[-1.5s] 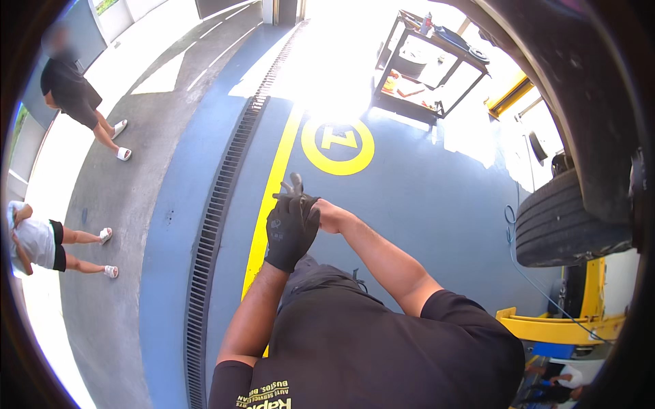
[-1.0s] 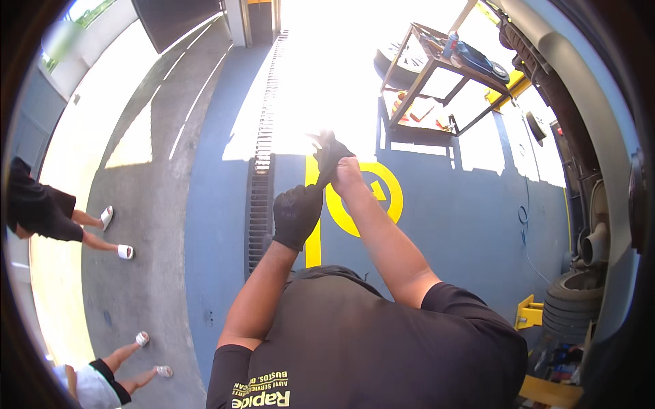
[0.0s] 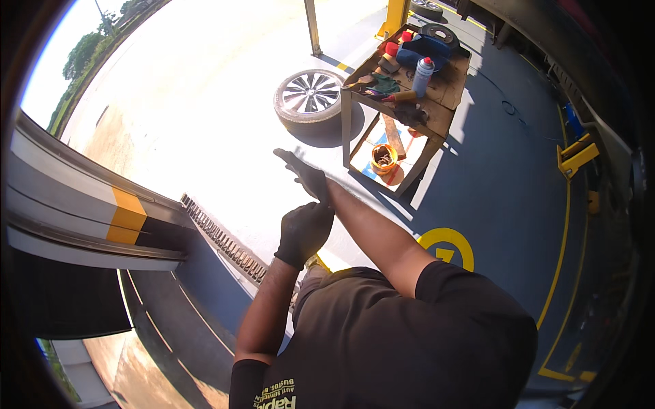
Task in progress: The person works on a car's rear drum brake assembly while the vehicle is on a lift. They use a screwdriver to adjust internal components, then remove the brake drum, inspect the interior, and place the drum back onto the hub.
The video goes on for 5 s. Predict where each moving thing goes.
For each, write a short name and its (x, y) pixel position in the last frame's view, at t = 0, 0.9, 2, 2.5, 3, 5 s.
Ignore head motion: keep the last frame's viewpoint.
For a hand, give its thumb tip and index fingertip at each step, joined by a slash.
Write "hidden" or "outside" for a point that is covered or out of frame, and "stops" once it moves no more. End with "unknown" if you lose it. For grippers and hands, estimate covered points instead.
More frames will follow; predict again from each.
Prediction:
cardboard-topped metal tool cart: (407, 97) (407, 97) (420, 101) (423, 77) (421, 82) (434, 31)
left hand: (331, 208)/(324, 211) (317, 55)/(321, 55) (395, 43)/(394, 48) (419, 39)/(427, 37) (420, 36)/(425, 38) (424, 24)/(426, 25)
right hand: (287, 157)/(280, 152) (307, 74)/(311, 66) (376, 117)/(380, 130) (386, 94)/(391, 97) (372, 112)/(364, 117) outside

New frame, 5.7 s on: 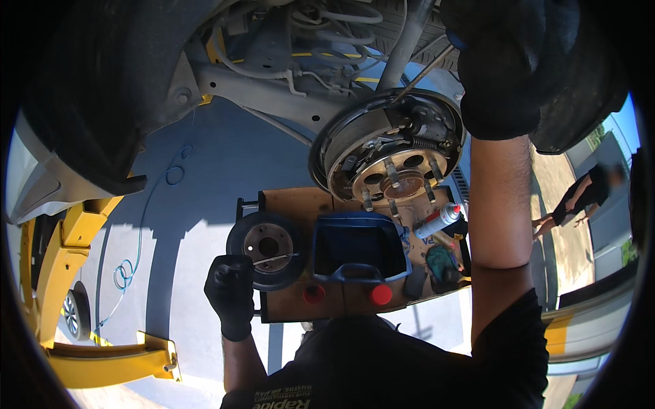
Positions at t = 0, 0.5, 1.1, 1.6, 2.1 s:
screwdriver with black and blue handle: (442, 55) (369, 76) (431, 64) (417, 47) (415, 57)
thin curved black applicator strip: (270, 260) (277, 256) (285, 239) (300, 193) (330, 107)
left hand: (245, 265)/(241, 264) (250, 262)/(247, 261) (259, 247)/(254, 243) (244, 219)/(236, 214) (293, 123)/(297, 108)

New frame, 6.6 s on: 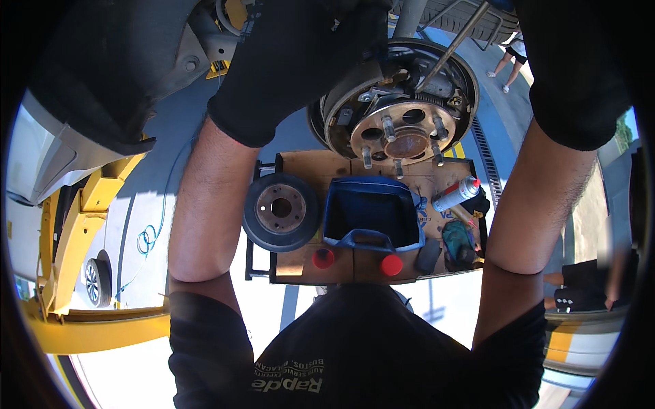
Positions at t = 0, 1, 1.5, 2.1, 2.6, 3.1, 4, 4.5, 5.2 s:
screwdriver with black and blue handle: hidden (419, 90) (400, 127) (196, 73) (239, 71) (233, 60) (268, 44) (270, 47) (227, 198)
thin curved black applicator strip: hidden hidden (382, 41) (374, 26) (365, 26) (364, 26) (386, 40) (410, 49) (451, 177)
left hand: (367, 18)/(373, 2) (387, 14)/(369, 2) (384, 149)/(364, 100) (231, 72)/(211, 32) (238, 81)/(246, 47) (156, 84)/(169, 42) (161, 50)/(186, 11) (167, 37)/(185, 3) (161, 223)/(171, 185)

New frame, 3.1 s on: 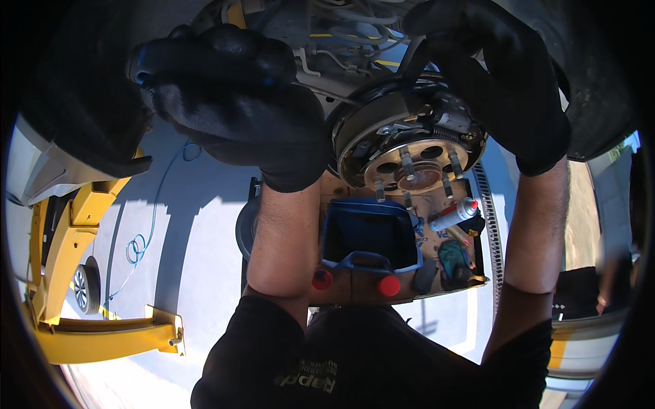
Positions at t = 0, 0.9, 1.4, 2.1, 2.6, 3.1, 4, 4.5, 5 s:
screwdriver with black and blue handle: (261, 80) (299, 64) (303, 68) (252, 244) hidden hidden (227, 261) (263, 240) (277, 188)
thin curved black applicator strip: (413, 61) (424, 73) (442, 83) (465, 211) hidden hidden hidden hidden hidden
left hand: (166, 100)/(185, 48) (172, 57)/(206, 11) (182, 42)/(207, 1) (179, 275)/(189, 232) (295, 283)/(292, 269) (316, 274)/(314, 262) (176, 271)/(189, 256) (223, 259)/(222, 234) (235, 219)/(239, 200)
right hand: (440, 49)/(425, 26) (443, 65)/(435, 49) (458, 88)/(459, 74) (500, 223)/(500, 210) (337, 284)/(332, 274) (338, 284)/(329, 274) (422, 265)/(417, 257) (538, 197)/(536, 200) (596, 126)/(595, 93)

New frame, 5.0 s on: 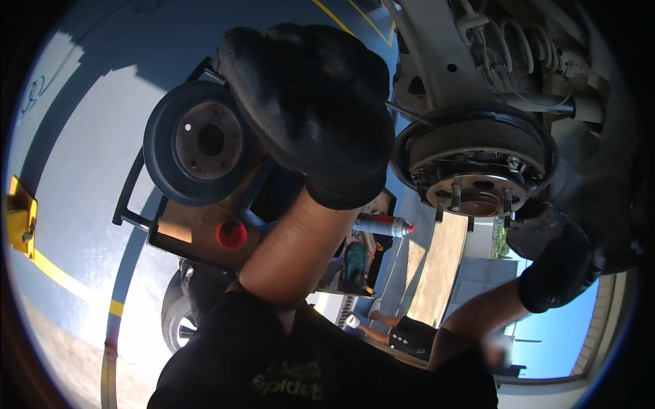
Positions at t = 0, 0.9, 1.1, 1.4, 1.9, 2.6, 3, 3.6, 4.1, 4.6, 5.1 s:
screwdriver with black and blue handle: (384, 104) (382, 88) (373, 80) (379, 86) (378, 85) (380, 86) (380, 86) (398, 91) (401, 80) (457, 114) (125, 246)
thin curved black applicator strip: hidden (544, 148) (538, 134) (541, 146) hidden hidden hidden hidden hidden (526, 214) hidden
left hand: (222, 89)/(285, 60) (242, 20)/(303, 56) (240, 18)/(299, 56) (241, 19)/(300, 58) (234, 35)/(299, 55) (232, 31)/(294, 59) (231, 35)/(292, 67) (223, 34)/(295, 56) (241, 29)/(321, 39) (213, 22)/(359, 67) (147, 225)/(142, 232)
right hand: (577, 257)/(588, 244) (561, 162)/(575, 151) (558, 157)/(570, 151) (557, 161)/(569, 146) (552, 152)/(564, 146) (546, 160)/(551, 144) (550, 159)/(553, 141) (545, 157)/(546, 137) (547, 162)/(550, 133) (564, 263)/(570, 262) (302, 258)/(300, 250)

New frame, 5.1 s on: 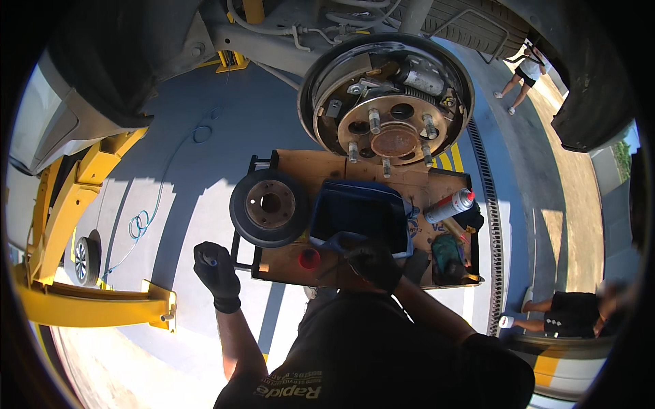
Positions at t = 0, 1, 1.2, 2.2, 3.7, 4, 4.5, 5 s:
screwdriver with black and blue handle: (211, 260) hidden hidden (288, 288) (478, 113) (480, 110) (468, 107) (453, 105)
thin curved black applicator strip: hidden hidden hidden hidden hidden (539, 95) (506, 92) (490, 91)
left hand: (220, 248)/(220, 254) (295, 266)/(288, 264) (295, 258)/(287, 258) (177, 297)/(214, 301) (538, 156)/(536, 131) (544, 143)/(540, 124) (536, 129)/(530, 120) (537, 128)/(529, 117)
right hand: (347, 258)/(345, 252) (310, 268)/(306, 261) (302, 256)/(300, 257) (414, 245)/(404, 239) (556, 229)/(555, 222) (569, 148)/(580, 137) (523, 110)/(527, 94) (503, 107)/(507, 91)

